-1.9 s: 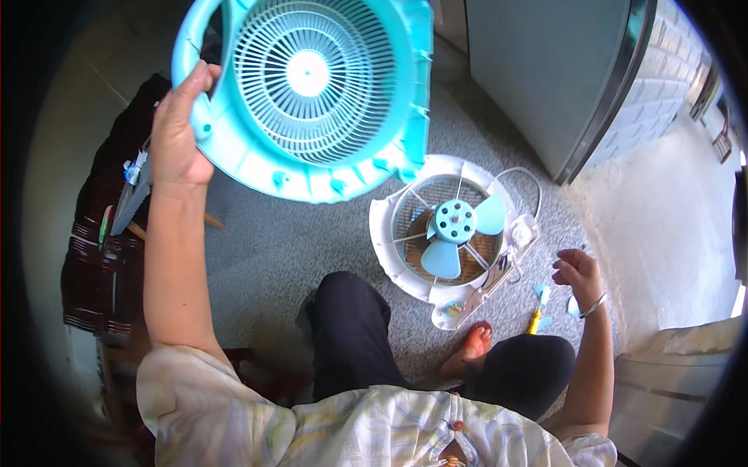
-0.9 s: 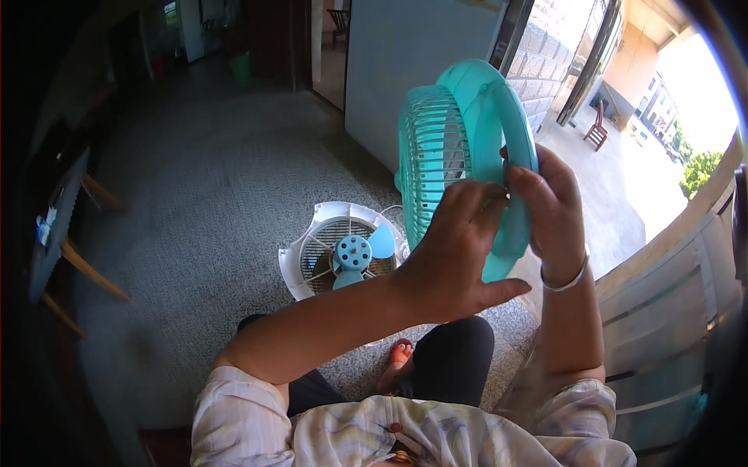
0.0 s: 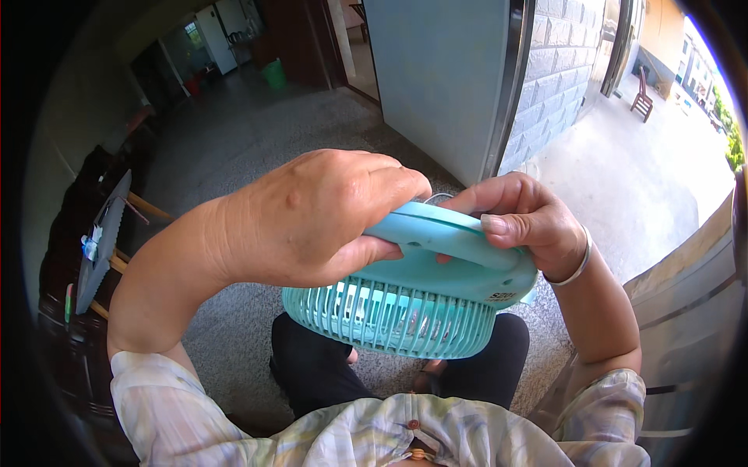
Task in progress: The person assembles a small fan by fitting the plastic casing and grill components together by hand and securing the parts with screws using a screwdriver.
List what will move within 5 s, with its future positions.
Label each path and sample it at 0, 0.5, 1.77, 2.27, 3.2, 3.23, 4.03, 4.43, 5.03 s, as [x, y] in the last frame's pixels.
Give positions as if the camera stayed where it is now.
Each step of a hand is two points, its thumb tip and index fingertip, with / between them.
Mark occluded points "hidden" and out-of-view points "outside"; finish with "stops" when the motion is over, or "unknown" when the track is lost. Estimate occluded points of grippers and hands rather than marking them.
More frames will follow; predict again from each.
turquoise fan grille casing: [403, 286] [412, 292] [401, 355] [398, 362] [346, 379] [347, 379] [389, 302] [396, 299] [416, 291]
light blue curved handle piece: [427, 214] [443, 232] [384, 420] [367, 414] [359, 357] [362, 354] [387, 212] [394, 196] [380, 183]
left hand: [390, 249]/[415, 207] [386, 272]/[433, 217] [344, 431]/[364, 380] [369, 427]/[382, 390] [375, 349]/[367, 372] [387, 345]/[377, 369] [379, 251]/[398, 221] [385, 237]/[409, 207] [382, 210]/[398, 193]
right hand: [494, 223]/[439, 219] [489, 242]/[441, 233] [452, 431]/[466, 398] [426, 436]/[450, 408] [435, 375]/[451, 321] [433, 374]/[451, 317] [455, 237]/[459, 215] [445, 211]/[437, 191] [434, 186]/[432, 171]

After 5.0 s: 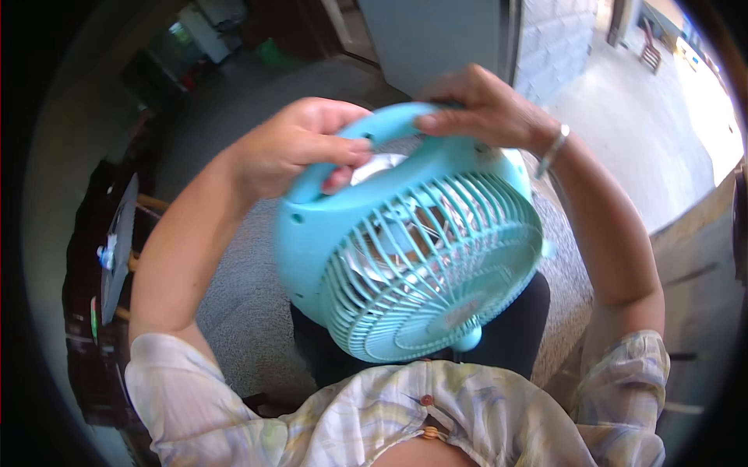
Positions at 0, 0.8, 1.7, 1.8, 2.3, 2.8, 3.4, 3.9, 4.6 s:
turquoise fan grille casing: [415, 239] [436, 138] [472, 135] [476, 133] [473, 152] [483, 162] [492, 174] [489, 170] [442, 167]
light blue curved handle piece: [360, 126] [371, 81] [435, 115] [445, 111] [462, 92] [495, 88] [511, 95] [507, 108] [367, 149]
yellow-handled screwdriver: [512, 261] [512, 261] [563, 234] [578, 219] [554, 180] [544, 120] [556, 140] [562, 167] [522, 230]
left hand: [362, 152]/[382, 135] [368, 93]/[377, 92] [442, 89]/[446, 99] [446, 77]/[451, 88] [433, 58]/[437, 64] [470, 53]/[473, 57] [487, 63]/[490, 68] [491, 62]/[498, 72] [354, 111]/[385, 133]
right hand: [419, 120]/[419, 108] [512, 288]/[513, 289] [562, 243]/[557, 245] [577, 229]/[571, 231] [572, 198]/[559, 192] [515, 154]/[536, 136] [531, 167]/[546, 148] [538, 181]/[548, 175] [523, 265]/[523, 240]

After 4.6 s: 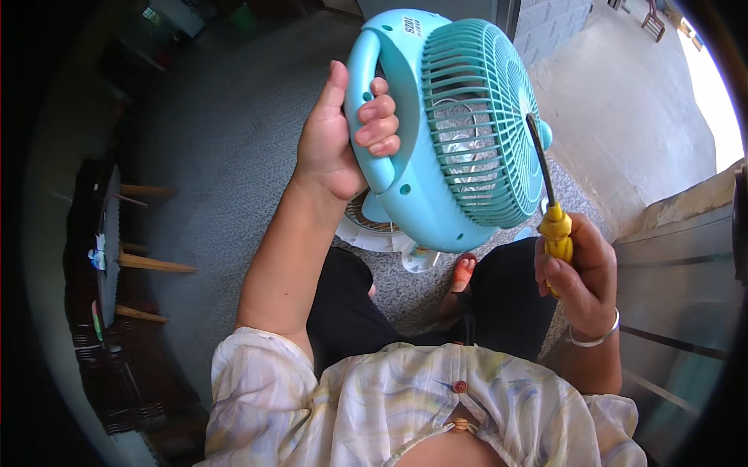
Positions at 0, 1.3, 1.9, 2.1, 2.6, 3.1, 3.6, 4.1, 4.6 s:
turquoise fan grille casing: [450, 131] [469, 148] [482, 156] [487, 160] [513, 165] [528, 168] [540, 167] [539, 160] [553, 173]
light blue curved handle piece: [354, 111] [392, 143] [374, 141] [383, 147] [436, 141] [467, 146] [475, 143] [478, 144] [501, 178]
yellow-handled screwdriver: [555, 224] [538, 235] [492, 219] [491, 210] [526, 212] [557, 213] [567, 218] [562, 219] [567, 238]
left hand: [336, 64]/[376, 89] [369, 102]/[435, 131] [359, 96]/[437, 125] [369, 97]/[446, 129] [432, 95]/[490, 141] [472, 92]/[521, 144] [481, 89]/[525, 145] [482, 89]/[522, 143] [521, 139]/[539, 175]
right hand: [547, 259]/[547, 227] [551, 273]/[549, 217] [537, 252]/[518, 204] [535, 246]/[516, 206] [560, 246]/[546, 198] [575, 239]/[562, 209] [592, 219]/[565, 234] [582, 235]/[573, 230] [555, 260]/[571, 245]

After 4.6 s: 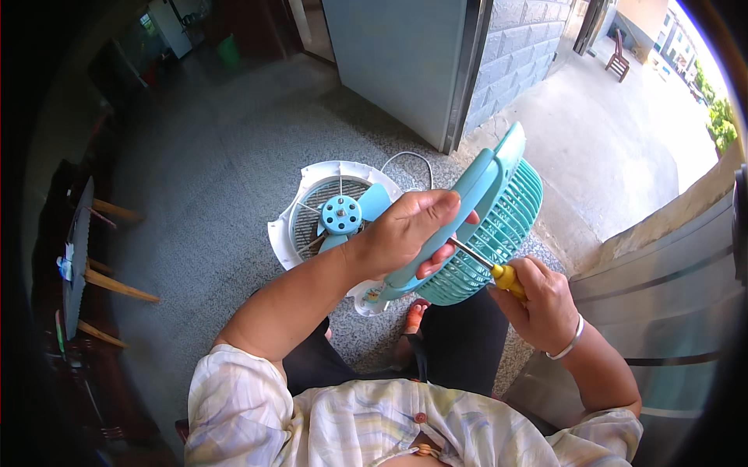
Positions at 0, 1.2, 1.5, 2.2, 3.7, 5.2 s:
turquoise fan grille casing: [485, 222] [458, 207] [450, 203] [459, 202] [481, 200] [476, 218]
light blue curved handle piece: [438, 228] [390, 177] [374, 166] [380, 169] [424, 178] [442, 188]
yellow-handled screwdriver: [504, 277] [511, 290] [514, 249] [500, 242] [512, 249] [521, 255]
left hand: [454, 195]/[474, 224] [389, 134]/[437, 175] [368, 128]/[422, 165] [370, 128]/[433, 164] [426, 129]/[471, 175] [445, 130]/[485, 183]
right hand: [493, 297]/[508, 283] [530, 328]/[511, 288] [536, 280]/[535, 239] [521, 268]/[518, 243] [539, 273]/[536, 243] [551, 243]/[517, 269]

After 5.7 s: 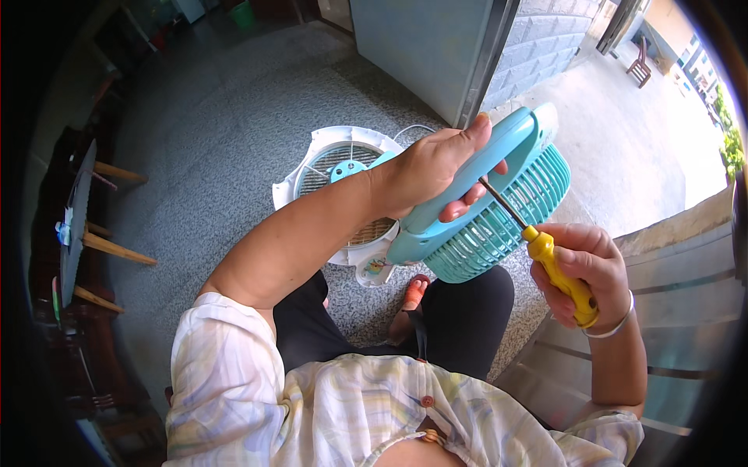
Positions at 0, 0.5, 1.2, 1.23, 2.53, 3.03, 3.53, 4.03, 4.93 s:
turquoise fan grille casing: [491, 201] [497, 222] [531, 245] [532, 245] [441, 131] [300, 163] [272, 179] [284, 184] [282, 162]
light blue curved handle piece: [465, 167] [512, 175] [505, 201] [503, 200] [336, 121] [232, 223] [212, 245] [218, 247] [236, 209]
yellow-handled screwdriver: [540, 246] [602, 266] [565, 165] [563, 166] [545, 31] [336, 302] [283, 281] [280, 280] [326, 214]
left hand: [480, 112]/[503, 173] [535, 133]/[535, 172] [545, 200]/[532, 212] [539, 217]/[531, 215] [365, 108]/[367, 112] [226, 204]/[243, 204] [201, 235]/[217, 226] [209, 239]/[226, 229] [246, 198]/[258, 199]
right hand: [560, 257]/[532, 230] [617, 288]/[598, 247] [556, 191]/[565, 143] [555, 188]/[565, 144] [503, 63]/[506, 3] [352, 345]/[335, 295] [319, 315]/[285, 268] [314, 310]/[287, 272] [370, 234]/[339, 200]

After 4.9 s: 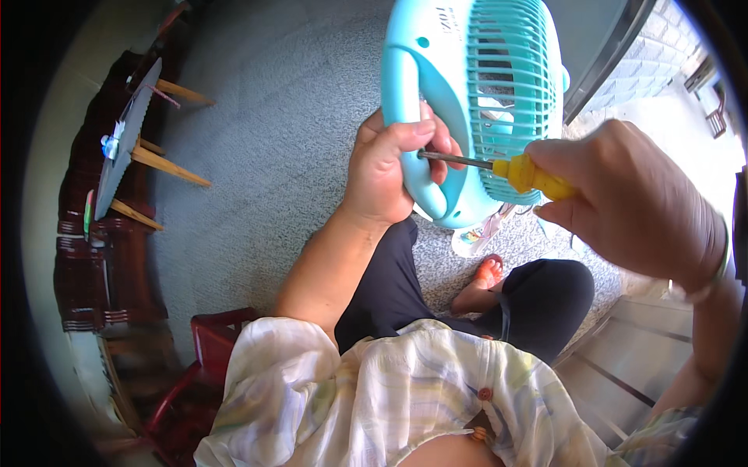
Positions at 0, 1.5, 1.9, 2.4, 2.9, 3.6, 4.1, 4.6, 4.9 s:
turquoise fan grille casing: [479, 99] [650, 227] [663, 224] [626, 219] [616, 213] [607, 206] [615, 206] [612, 204] [609, 201]
light blue curved handle piece: [400, 134] [661, 204] [654, 192] [622, 197] [609, 194] [601, 194] [599, 188] [603, 189] [607, 194]
yellow-handled screwdriver: [520, 173] [719, 201] [691, 291] [550, 303] hidden hidden hidden hidden hidden
left hand: [422, 124]/[430, 131] [708, 155]/[683, 194] [685, 209]/[678, 203] [645, 206]/[633, 207] [632, 170]/[623, 195] [617, 164]/[620, 194] [608, 158]/[616, 190] [615, 167]/[617, 192] [617, 171]/[617, 193]
right hand: [561, 209]/[543, 164] [702, 203]/[694, 198] [693, 281]/[686, 285] [556, 300]/[556, 305] [605, 213]/[609, 209] [607, 218]/[607, 209] [600, 224]/[606, 215] stops

